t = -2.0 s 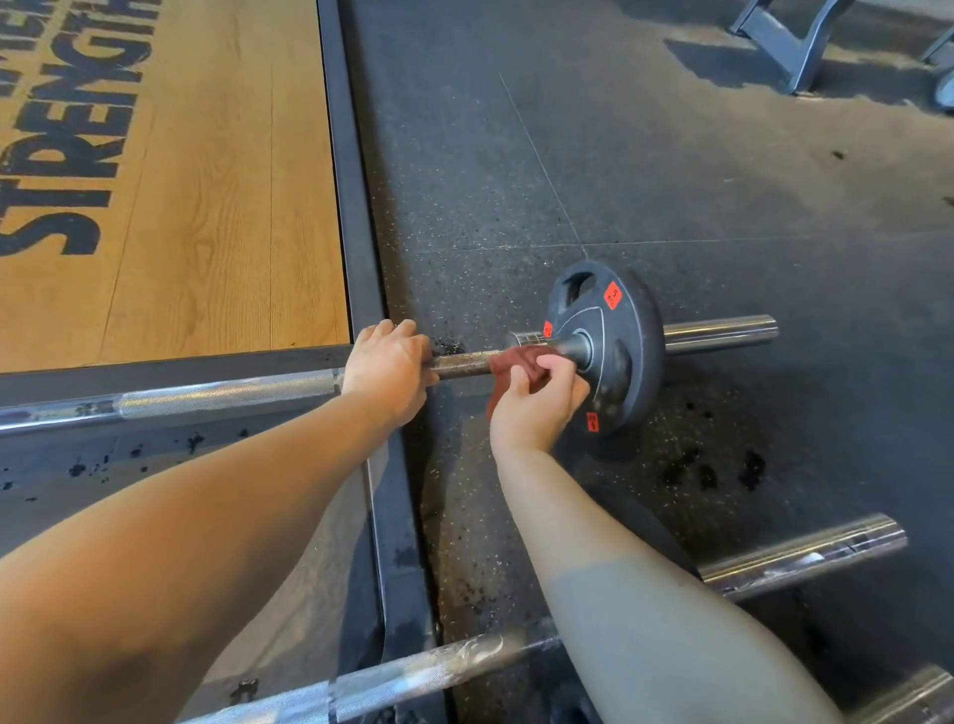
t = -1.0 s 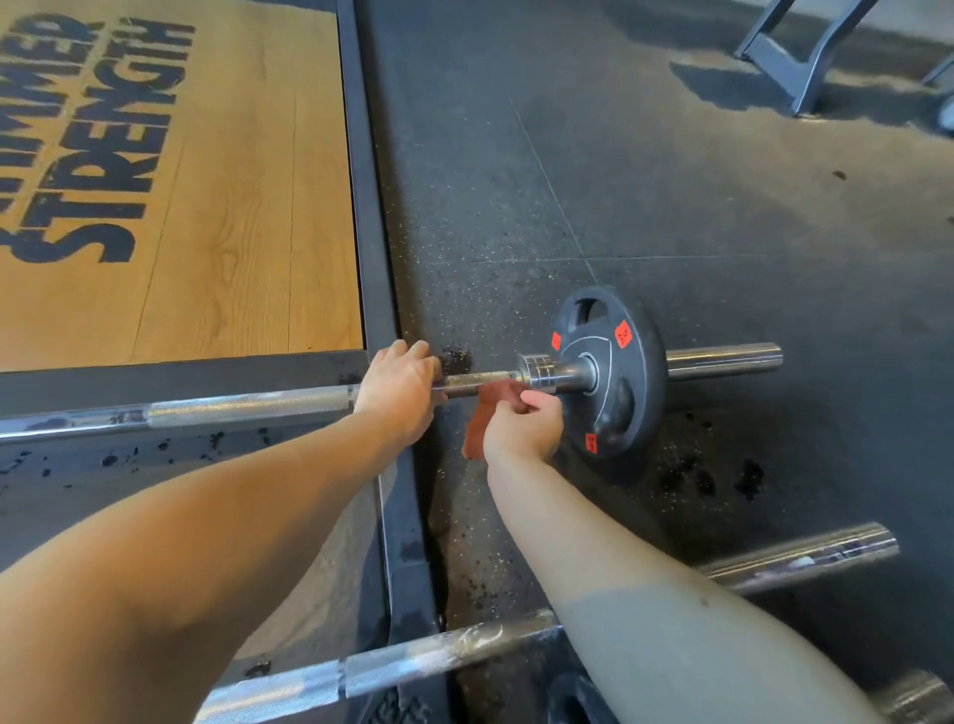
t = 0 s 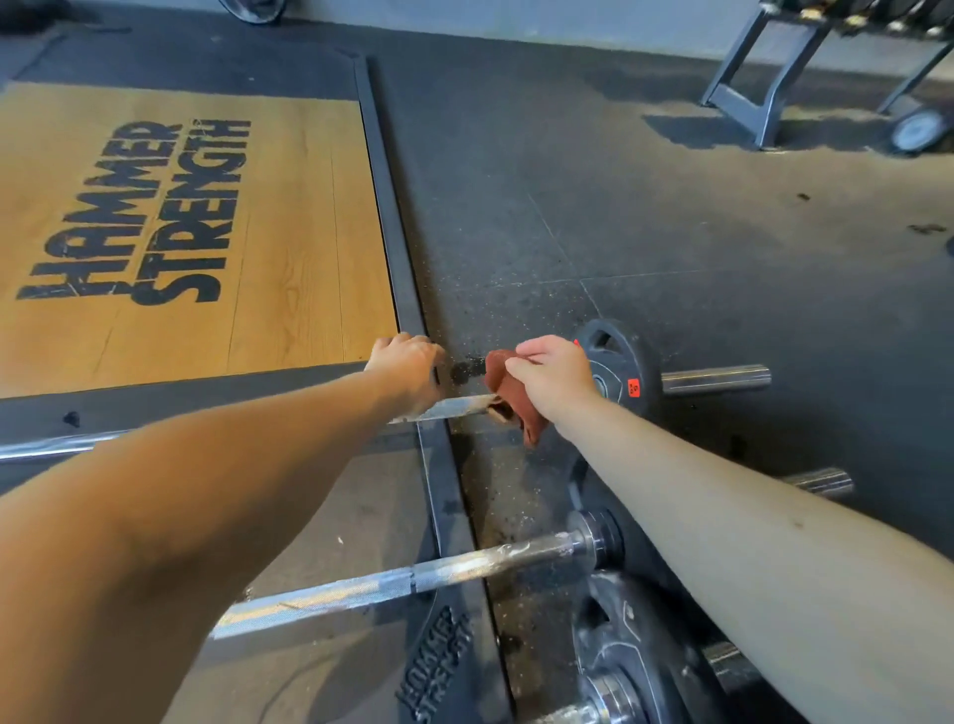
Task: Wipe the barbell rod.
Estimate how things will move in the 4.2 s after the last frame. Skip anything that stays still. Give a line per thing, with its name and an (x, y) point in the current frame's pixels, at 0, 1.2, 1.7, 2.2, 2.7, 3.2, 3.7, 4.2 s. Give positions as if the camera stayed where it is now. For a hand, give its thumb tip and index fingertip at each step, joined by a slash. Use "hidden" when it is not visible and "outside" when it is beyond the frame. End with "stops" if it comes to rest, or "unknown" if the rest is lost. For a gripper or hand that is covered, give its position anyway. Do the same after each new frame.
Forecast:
reddish-brown cloth: (514, 393) (467, 482) (337, 576) (358, 484) (360, 495) (495, 441) (429, 404) (406, 411)
steel barbell with small black plates: (417, 412) (417, 412) (417, 412) (417, 412) (417, 412) (380, 415) stops
left hand: (446, 388)/(448, 350) (415, 439)/(408, 424) (313, 432)/(309, 436) (351, 431)/(340, 432) (378, 425)/(368, 439) (346, 418)/(343, 395) (336, 414)/(337, 407) (329, 419)/(333, 409)
right hand: (511, 362)/(517, 351) (452, 433)/(443, 416) (279, 533)/(353, 461) (412, 437)/(421, 434) (367, 462)/(372, 440) (508, 406)/(501, 401) (446, 407)/(434, 400) (435, 416)/(423, 404)

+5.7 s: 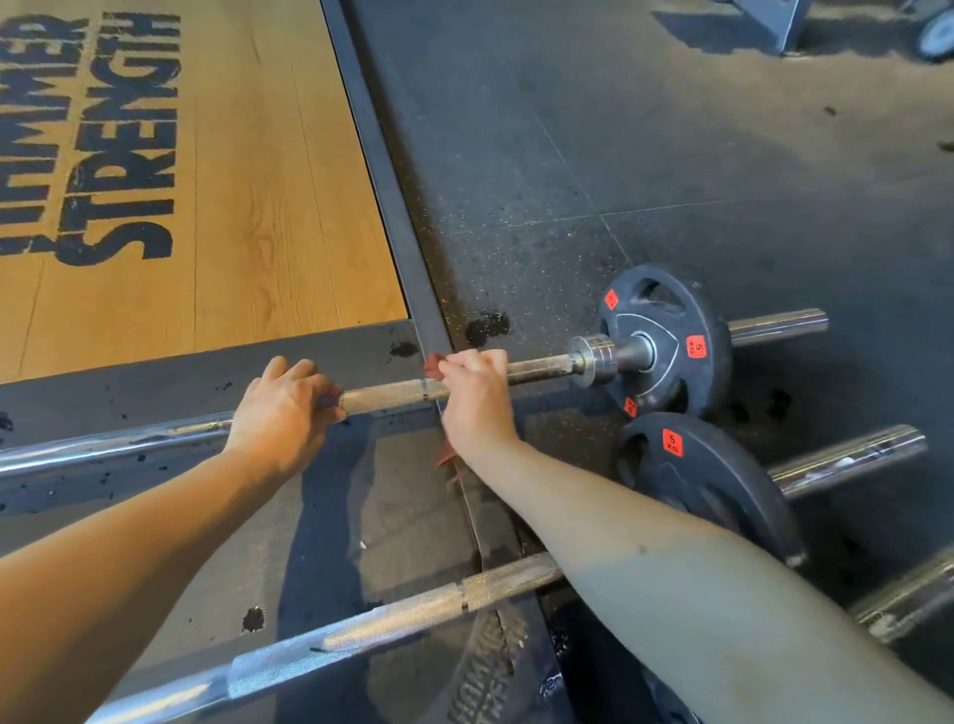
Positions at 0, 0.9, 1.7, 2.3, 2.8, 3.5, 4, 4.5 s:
reddish-brown cloth: (441, 388) (466, 422) (513, 383) (442, 378) (392, 393) (336, 404) (334, 400) (437, 384)
steel barbell with small black plates: (410, 393) (412, 392) (363, 401) (331, 408) (315, 410) (276, 418) (267, 420) (310, 411)
left hand: (333, 404)/(336, 388) (336, 404)/(339, 390) (316, 398)/(312, 372) (277, 412)/(276, 403) (282, 410)/(280, 400) (223, 413)/(227, 397) (225, 416)/(230, 404) (231, 418)/(234, 401)
right hand: (457, 392)/(439, 373) (493, 385)/(491, 384) (509, 382)/(505, 367) (446, 384)/(432, 374) (415, 394)/(400, 392) (331, 409)/(318, 409) (349, 406)/(335, 401) (451, 394)/(435, 375)

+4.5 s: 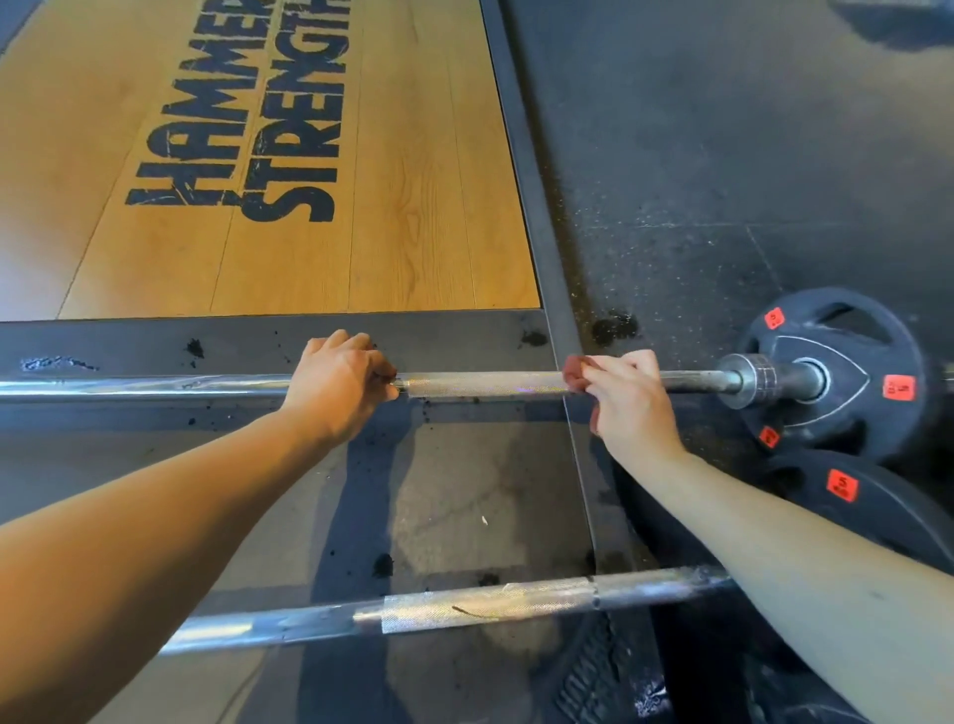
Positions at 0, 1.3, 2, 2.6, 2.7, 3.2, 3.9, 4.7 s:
reddish-brown cloth: (580, 379) (505, 378) (574, 388) (625, 383) (643, 395) (679, 403) (625, 404) (578, 377)
steel barbell with small black plates: (470, 385) (484, 386) (508, 386) (540, 386) (549, 384) (561, 387) (561, 388) (560, 360)
left hand: (393, 379)/(394, 364) (384, 386)/(384, 371) (412, 393)/(399, 374) (496, 395)/(474, 379) (500, 395)/(473, 382) (512, 382)/(469, 379) (485, 406)/(480, 378) (495, 370)/(479, 361)
right hand: (593, 391)/(578, 369) (526, 395)/(501, 376) (602, 393)/(584, 368) (624, 398)/(634, 359) (639, 393)/(658, 349) (675, 399)/(708, 357) (641, 412)/(627, 370) (596, 373)/(593, 340)

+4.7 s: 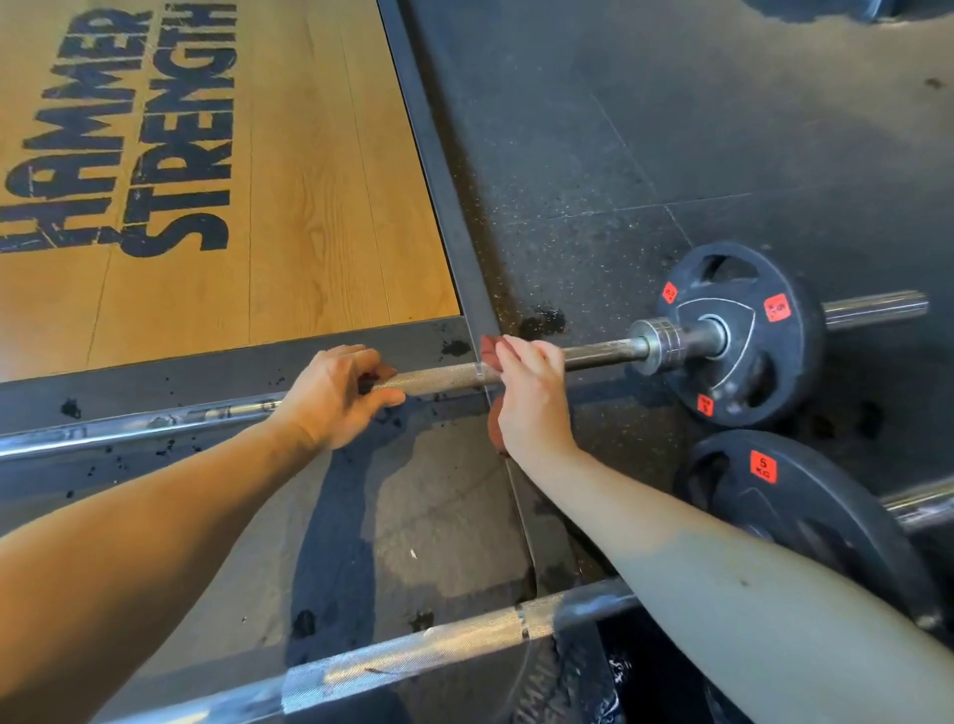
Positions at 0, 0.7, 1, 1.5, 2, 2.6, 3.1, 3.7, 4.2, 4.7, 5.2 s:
reddish-brown cloth: (495, 385) (525, 394) (482, 399) (573, 377) (491, 462) (492, 599) (414, 600) (535, 464) (495, 419) (492, 400) (606, 385)
steel barbell with small black plates: (443, 379) (452, 384) (448, 400) (444, 403) (273, 579) (273, 579) (273, 579) (273, 579) (453, 410) (453, 407) (457, 402)
left hand: (402, 391)/(386, 383) (405, 393)/(393, 395) (404, 406)/(393, 404) (407, 401)/(392, 401) (448, 388)/(434, 413) (466, 512)/(407, 506) (380, 546)/(314, 540) (455, 427)/(451, 414) (405, 396)/(399, 394) stops
right hand: (513, 379)/(506, 345) (567, 374)/(544, 354) (501, 400)/(488, 380) (558, 384)/(553, 369) (498, 415)/(495, 386) (477, 586)/(482, 531) (468, 550)/(488, 535) (549, 429)/(558, 410) (501, 394)/(505, 388) (495, 392)/(494, 380) (608, 389)/(617, 359)

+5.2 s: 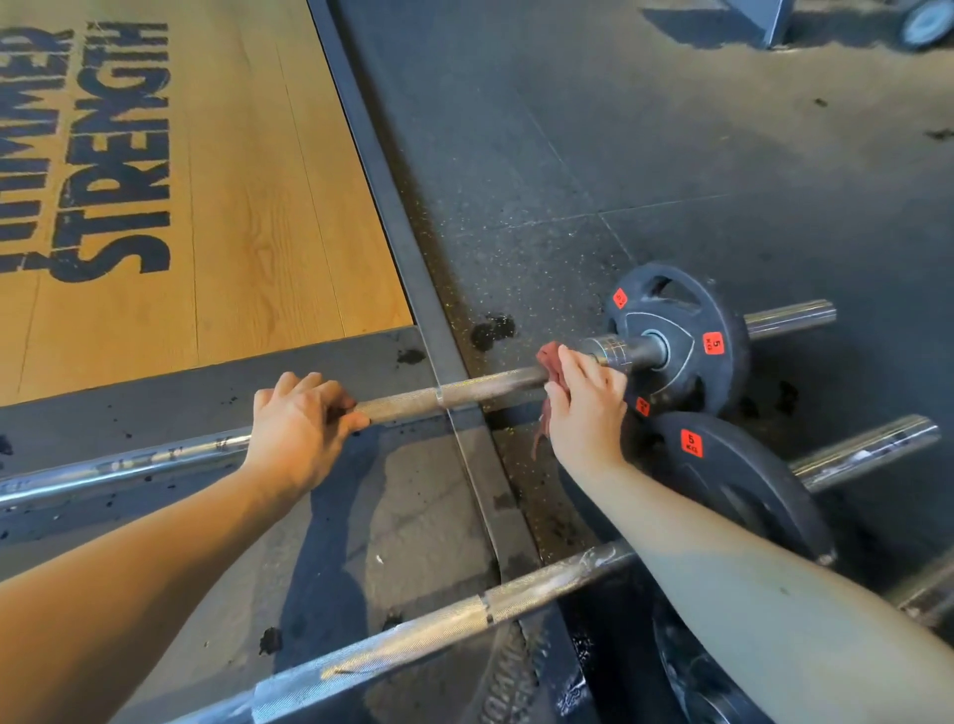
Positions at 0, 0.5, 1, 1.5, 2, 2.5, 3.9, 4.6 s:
reddish-brown cloth: (552, 381) (476, 384) (456, 413) (430, 404) (354, 407) (338, 415) (353, 412) (361, 411)
steel barbell with small black plates: (410, 403) (423, 402) (407, 406) (395, 410) (325, 424) (279, 434) (283, 434) (375, 412)
left hand: (361, 408)/(352, 403) (363, 410)/(351, 408) (362, 403)/(354, 402) (362, 405)/(353, 402) (269, 442)/(259, 424) (206, 456)/(199, 440) (221, 454)/(198, 444) (260, 448)/(236, 444)
right hand: (553, 384)/(560, 356) (503, 400)/(479, 386) (463, 406)/(446, 385) (450, 410)/(433, 389) (360, 422)/(345, 413) (338, 433)/(324, 420) (361, 432)/(345, 414) (377, 434)/(361, 418)

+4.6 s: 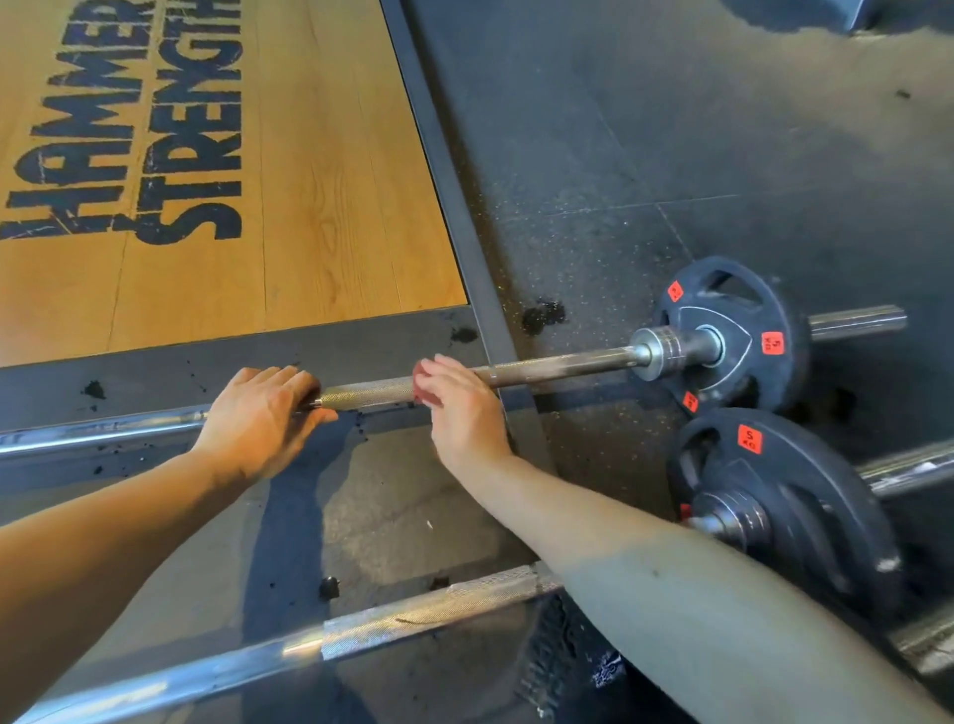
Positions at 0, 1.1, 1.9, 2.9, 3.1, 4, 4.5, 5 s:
reddish-brown cloth: (425, 384) (553, 392) (508, 392) (486, 385) (609, 376) (516, 371) (614, 368) (426, 384)
left hand: (332, 410)/(309, 405) (356, 407)/(335, 398) (360, 403)/(352, 394) stops
right hand: (439, 407)/(424, 390) (564, 376)/(559, 351) (529, 396)/(517, 378) (505, 392)/(498, 379) (617, 380)/(601, 360) (527, 397)/(512, 379) (619, 375)/(607, 354) (439, 402)/(423, 386)

